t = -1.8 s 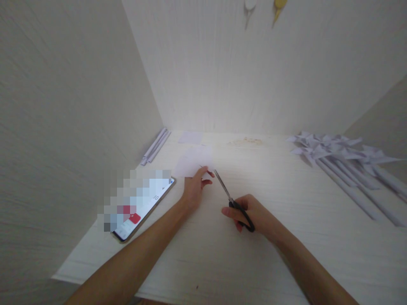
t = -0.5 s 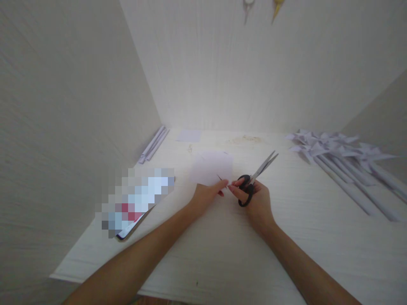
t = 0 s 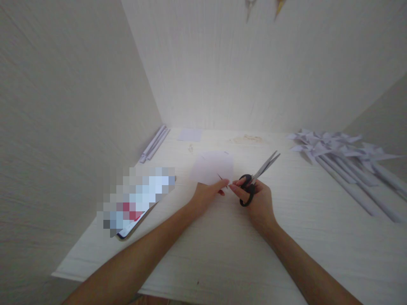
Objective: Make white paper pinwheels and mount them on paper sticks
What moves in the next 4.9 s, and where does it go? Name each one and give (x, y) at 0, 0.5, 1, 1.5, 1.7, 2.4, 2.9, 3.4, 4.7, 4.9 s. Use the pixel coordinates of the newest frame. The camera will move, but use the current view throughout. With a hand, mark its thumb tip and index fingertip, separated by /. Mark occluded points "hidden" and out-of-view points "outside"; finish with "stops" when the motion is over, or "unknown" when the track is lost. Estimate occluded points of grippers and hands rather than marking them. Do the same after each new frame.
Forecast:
white paper square with diagonal cuts: (214, 169) (214, 169) (214, 169) (214, 169) (214, 169) (211, 166) (213, 167) (218, 168) (222, 169) (214, 166)
left hand: (229, 179)/(227, 183) (229, 179)/(227, 182) (230, 180)/(228, 183) (230, 180)/(228, 183) (230, 179)/(228, 184) (225, 177)/(224, 184) (228, 177)/(224, 186) (217, 168)/(218, 169) (229, 178)/(226, 174) (225, 175)/(222, 172)

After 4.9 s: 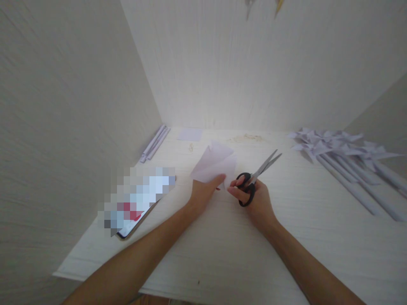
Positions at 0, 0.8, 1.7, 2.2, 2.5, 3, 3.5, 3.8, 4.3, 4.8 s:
black-handled scissors: (255, 175) (255, 176) (256, 174) (254, 173) (231, 192) (228, 194) (229, 194) (228, 194) (228, 195) (238, 182)
white paper square with diagonal cuts: (214, 165) (218, 166) (219, 168) (204, 163) (193, 160) (193, 162) stops
left hand: (225, 175)/(222, 171) (228, 177)/(225, 174) (230, 179)/(228, 178) (220, 171)/(219, 173) (207, 163)/(207, 162) (209, 164)/(208, 164) stops
right hand: (229, 188)/(238, 184) (228, 187)/(238, 185) (231, 182)/(240, 184) (240, 176)/(236, 193) (222, 198)/(238, 222) (218, 201)/(237, 221) (218, 201)/(238, 222) (219, 201)/(238, 223) (218, 201)/(238, 222) (226, 186)/(235, 208)

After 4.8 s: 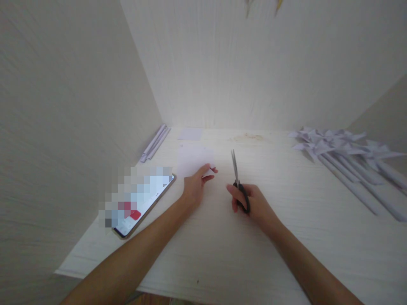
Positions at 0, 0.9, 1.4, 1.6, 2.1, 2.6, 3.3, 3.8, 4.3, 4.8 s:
black-handled scissors: (237, 181) (254, 175) (279, 172) (279, 172) (279, 172) (262, 167) (243, 141) (235, 143) stops
white paper square with diagonal cuts: (196, 162) (222, 162) (228, 169) (227, 169) (232, 172) (210, 157) (230, 171) (230, 171) (228, 170) (225, 173)
left hand: (211, 164)/(210, 164) (219, 168)/(219, 165) (229, 181)/(228, 181) (231, 182)/(230, 177) (232, 186)/(233, 181) (212, 166)/(212, 166) (229, 178)/(229, 181) (227, 177)/(229, 180) (225, 176)/(227, 178) (226, 173)/(224, 177)
right hand: (225, 186)/(235, 208) (230, 183)/(240, 183) (250, 171)/(259, 175) (250, 171)/(258, 175) (250, 171)/(257, 175) (249, 169)/(256, 184) (248, 143)/(250, 145) (240, 145)/(241, 147) (246, 151)/(237, 163) (237, 179)/(244, 189)

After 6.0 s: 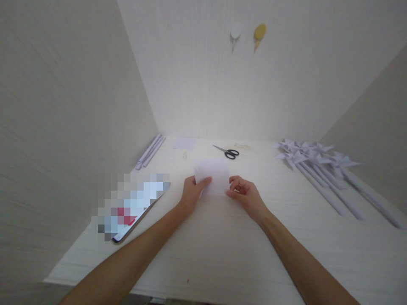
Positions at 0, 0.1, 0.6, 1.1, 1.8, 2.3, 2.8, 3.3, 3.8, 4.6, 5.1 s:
white paper square with diagonal cuts: (212, 178) (213, 180) (223, 184) (231, 166) (209, 172) (211, 174) (209, 174) (210, 173) (213, 172) (217, 170) (210, 173)
left hand: (211, 178)/(211, 178) (213, 179)/(213, 179) (217, 185)/(217, 185) (216, 179)/(218, 174) (217, 180)/(216, 181) (217, 182)/(217, 180) (216, 182)/(214, 178) (217, 182)/(216, 179) (219, 185)/(217, 178) (216, 178)/(217, 177) (216, 181)/(211, 172)
right hand: (226, 192)/(234, 193) (229, 190)/(234, 185) (235, 182)/(237, 183) (237, 179)/(243, 182) (221, 187)/(220, 188) (218, 192)/(217, 193) (217, 194)/(220, 195) (216, 193)/(221, 193) (222, 186)/(225, 181) (229, 182)/(228, 188) (217, 193)/(221, 198)

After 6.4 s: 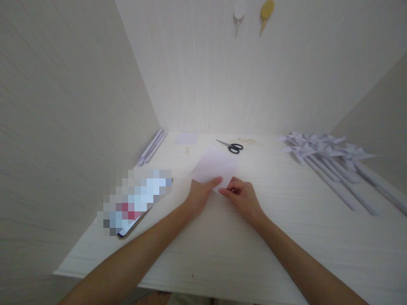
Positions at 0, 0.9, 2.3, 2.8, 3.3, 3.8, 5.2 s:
white paper square with diagonal cuts: (215, 169) (231, 185) (217, 183) (221, 186) (223, 188) (224, 187) (226, 187)
left hand: (221, 178)/(217, 168) (227, 196)/(229, 190) (220, 179)/(215, 174) (223, 182)/(223, 184) (223, 181)/(224, 185) (224, 188)/(224, 189) (226, 188)/(226, 192)
right hand: (220, 190)/(222, 195) (245, 171)/(246, 172) (236, 185)/(232, 179) (232, 187)/(233, 192) (227, 187)/(229, 192) (229, 186)/(230, 191) (238, 177)/(240, 173)

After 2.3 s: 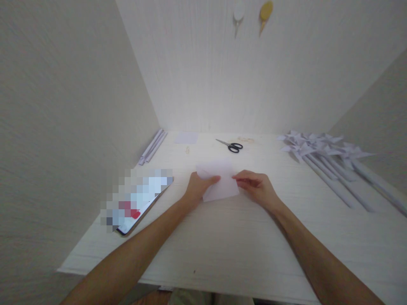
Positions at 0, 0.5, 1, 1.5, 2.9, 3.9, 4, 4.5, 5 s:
white paper square with diagonal cuts: (218, 181) (222, 184) (224, 186) (225, 185) (227, 185) (223, 181) (222, 181) (222, 180) (218, 178)
left hand: (221, 177)/(216, 172) (224, 180)/(223, 182) (224, 179)/(224, 184) (225, 186)/(224, 188) (226, 186)/(226, 190) (224, 179)/(225, 182) (224, 179)/(225, 182) (223, 179)/(224, 181) (221, 176)/(223, 175)
right hand: (237, 183)/(233, 178) (233, 185)/(233, 190) (228, 186)/(230, 190) (229, 184)/(231, 189) (238, 175)/(240, 171) (232, 185)/(224, 185) (230, 184)/(223, 185) (228, 183)/(222, 183) (224, 187)/(219, 180)

